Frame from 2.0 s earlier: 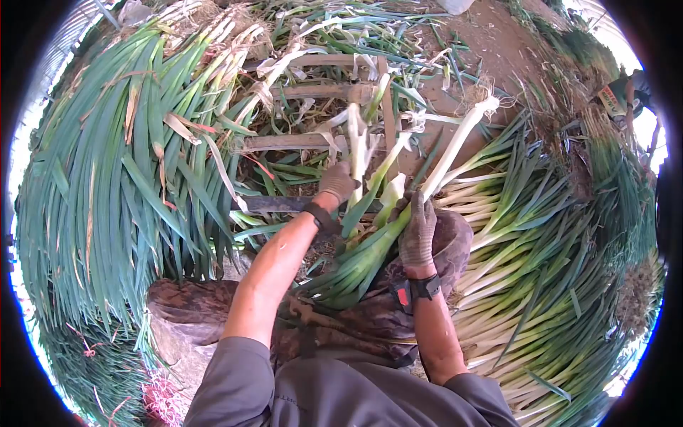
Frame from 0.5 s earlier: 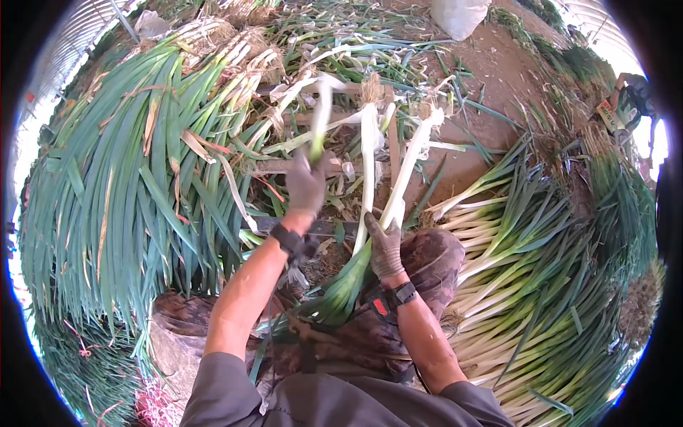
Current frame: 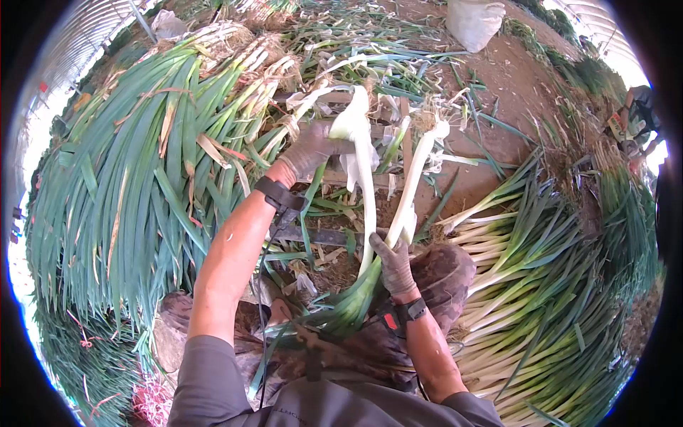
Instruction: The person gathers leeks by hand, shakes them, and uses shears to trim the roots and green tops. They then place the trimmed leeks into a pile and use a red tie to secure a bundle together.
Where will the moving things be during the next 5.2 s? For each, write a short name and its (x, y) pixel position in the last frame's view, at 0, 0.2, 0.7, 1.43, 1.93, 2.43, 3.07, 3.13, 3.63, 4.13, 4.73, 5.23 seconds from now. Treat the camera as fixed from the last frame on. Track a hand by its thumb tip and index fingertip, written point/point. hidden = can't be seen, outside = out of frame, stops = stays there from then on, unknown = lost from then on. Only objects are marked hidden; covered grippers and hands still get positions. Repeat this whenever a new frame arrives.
pair of peeled leeks: (379, 248) (377, 247) (402, 223) (339, 187) (508, 167) (545, 326) (541, 330) (541, 330) (541, 330) (541, 330) hidden hidden
leek outer sheath: (346, 124) (351, 119) (321, 77) hidden hidden hidden hidden hidden hidden hidden hidden hidden
left hand: (359, 143)/(359, 142) (347, 123)/(341, 111) (291, 105)/(285, 92) (358, 224)/(349, 182) (488, 239)/(503, 162) (334, 240)/(334, 197) (329, 282)/(327, 247) (328, 285)/(325, 251) (323, 288)/(323, 263) (326, 295)/(329, 282) (321, 313)/(328, 302) (307, 311)/(303, 296)
right hand: (374, 235)/(370, 233) (372, 240)/(367, 239) (390, 228)/(389, 226) (411, 196)/(454, 97) unknown

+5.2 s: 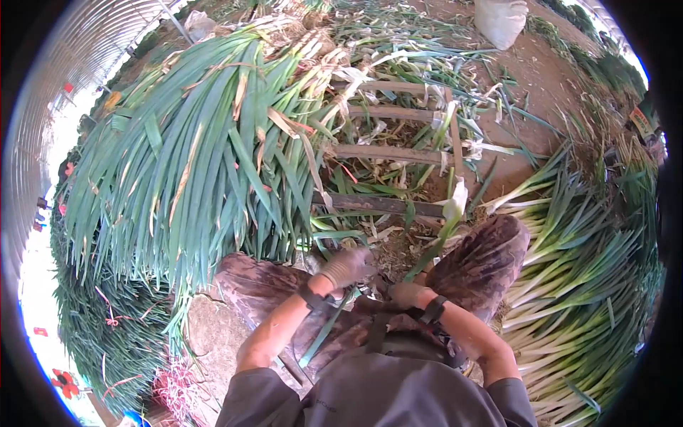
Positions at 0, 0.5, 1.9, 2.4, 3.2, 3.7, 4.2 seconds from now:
handheld leek trimming tool: (382, 284) (360, 265) (428, 208) stops
bunch of unpeeled leeks: hidden (296, 157) (301, 152) (353, 149) (366, 192) (353, 183) (370, 176)
single leek with dry outer skin: hidden hidden hidden hidden (403, 172) (388, 166) (404, 165)
left hand: (373, 271)/(367, 258) (287, 231)/(254, 205) (294, 214)/(269, 199) (382, 234)/(370, 222) (338, 277)/(323, 247) (334, 167)/(318, 170) (361, 177)/(354, 164)
right hand: (384, 304)/(388, 297) (393, 291)/(385, 269) (294, 161)/(293, 165) (379, 168)/(373, 170) (383, 222)/(383, 220) (365, 215)/(376, 200) (391, 222)/(397, 210)

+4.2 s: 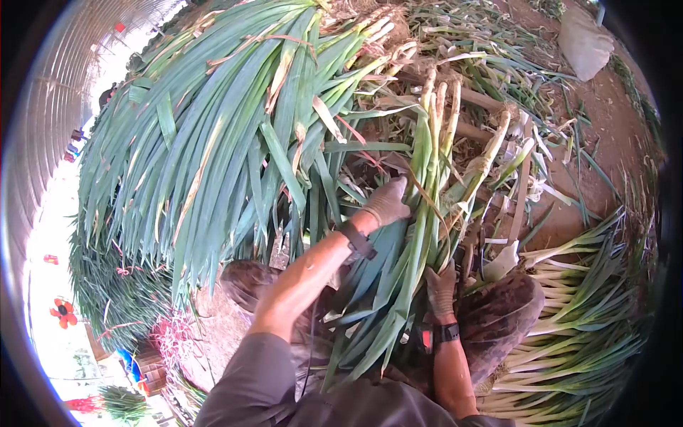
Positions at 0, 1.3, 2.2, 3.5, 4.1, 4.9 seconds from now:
red plastic tie: (361, 144) (365, 230) (421, 327) (268, 292) (294, 311) (249, 276)
left hand: (408, 208)/(404, 189) (364, 244)/(361, 248) (530, 364)/(520, 344) (241, 366)/(238, 362) (283, 301)/(285, 304) (299, 180)/(289, 171)
right hand: (426, 267)/(437, 253) (421, 265)/(433, 248) (423, 266)/(429, 251) (341, 251)/(340, 244) (368, 250)/(372, 232) (382, 269)/(383, 257)

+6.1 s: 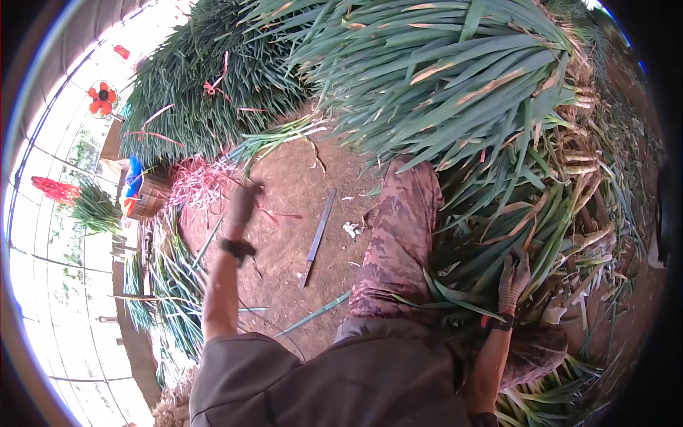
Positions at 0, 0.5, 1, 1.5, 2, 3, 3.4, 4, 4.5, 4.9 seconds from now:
handheld leek trimming tool: hidden hidden hidden hidden (539, 299) (546, 300) (536, 316) (536, 298) (543, 303) (543, 302)
red plastic tie: (272, 213) (256, 192) hidden hidden hidden hidden hidden hidden hidden hidden
single leek with dry outer skin: (571, 259) (571, 259) (571, 259) (571, 259) (571, 259) (567, 262) (557, 270) (562, 272) (565, 262) (563, 259)
left hand: (255, 190)/(260, 185) (251, 184)/(251, 175) (266, 193)/(258, 184) (394, 234)/(399, 230) (543, 287)/(560, 261) (555, 263)/(567, 252) (537, 271)/(541, 271) (547, 274)/(549, 271) (558, 268)/(571, 257) (560, 258)/(567, 241)
right hand: (510, 255)/(515, 249) (509, 254)/(514, 247) (510, 256)/(515, 247) (500, 266)/(510, 246) (531, 315)/(551, 316) (543, 319)/(559, 315) (532, 327)/(542, 323) (536, 317)/(552, 309) (544, 317)/(553, 315) (542, 324)/(559, 316)

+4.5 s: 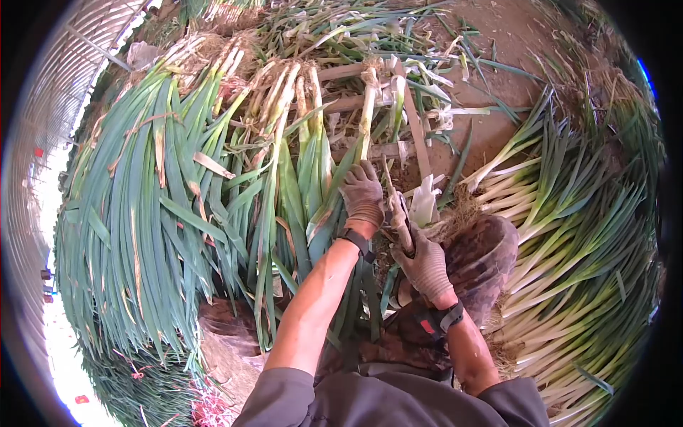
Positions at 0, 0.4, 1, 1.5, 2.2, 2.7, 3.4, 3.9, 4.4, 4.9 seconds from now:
handheld leek trimming tool: (399, 218) (397, 222) (384, 224) (382, 186) (367, 127) (363, 117) (387, 138) (346, 196) (365, 184) (369, 201)
single leek with dry outer skin: (360, 176) (350, 183) (352, 195) (353, 185) (348, 176) (349, 174) (392, 197) (387, 186) stops
single slender leek: hidden hidden hidden hidden (316, 156) (316, 156) (316, 156) (311, 169) (322, 143) (339, 160)
left hand: (368, 182)/(360, 162) (350, 184)/(338, 163) (349, 197)/(337, 176) (344, 197)/(338, 177) (338, 197)/(337, 176) (336, 198)/(335, 177) (384, 221)/(385, 195) (320, 193)/(313, 181) (331, 166)/(313, 145) (349, 177)/(339, 164)
right hand: (396, 250)/(409, 225) (400, 260)/(408, 224) (390, 258)/(398, 228) (383, 215)/(392, 198) (366, 143)/(377, 143) (362, 141)/(372, 137) (384, 161)/(394, 150) (360, 225)/(360, 197) (373, 209)/(377, 192) (380, 230)/(384, 201)

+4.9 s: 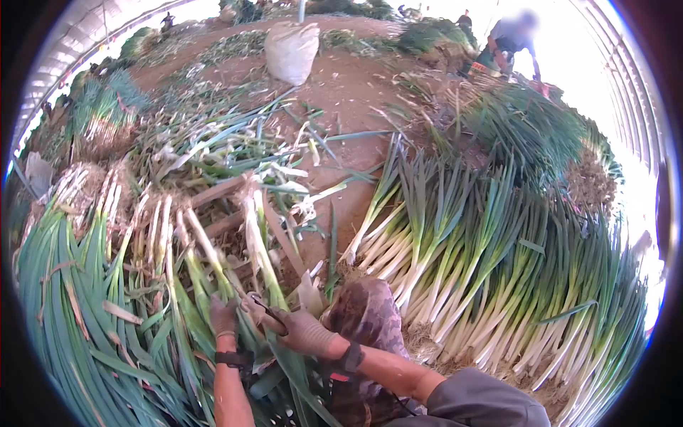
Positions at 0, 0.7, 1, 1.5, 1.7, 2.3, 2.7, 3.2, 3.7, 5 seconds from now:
handheld leek trimming tool: (261, 314) (270, 329) (272, 329) (246, 285) (232, 269) (236, 245) (239, 331) (233, 323) (210, 278) (239, 292)
single slender leek: (224, 286) (240, 304) (241, 300) (238, 300) (234, 296) (239, 294) (229, 310) stops
single pale green leek: (198, 283) (198, 283) (198, 283) (198, 283) (198, 283) (198, 283) (201, 309) (204, 309) (202, 304) (247, 279)
left hand: (239, 298)/(226, 288) (234, 303)/(234, 303) (234, 300)/(236, 304) (245, 301)/(236, 302) (245, 302)/(234, 302) (254, 304)/(244, 304) (218, 324)/(208, 317) (223, 322)/(208, 319) (225, 321)/(207, 318) (279, 319)/(271, 316)
right hand: (281, 334)/(274, 309) (292, 347)/(282, 322) (294, 345)/(285, 323) (263, 301)/(260, 281) (248, 284)/(248, 271) (245, 266)/(246, 252) (259, 350)/(250, 329) (250, 342)/(245, 320) (223, 293)/(224, 281) (257, 315)/(249, 289)

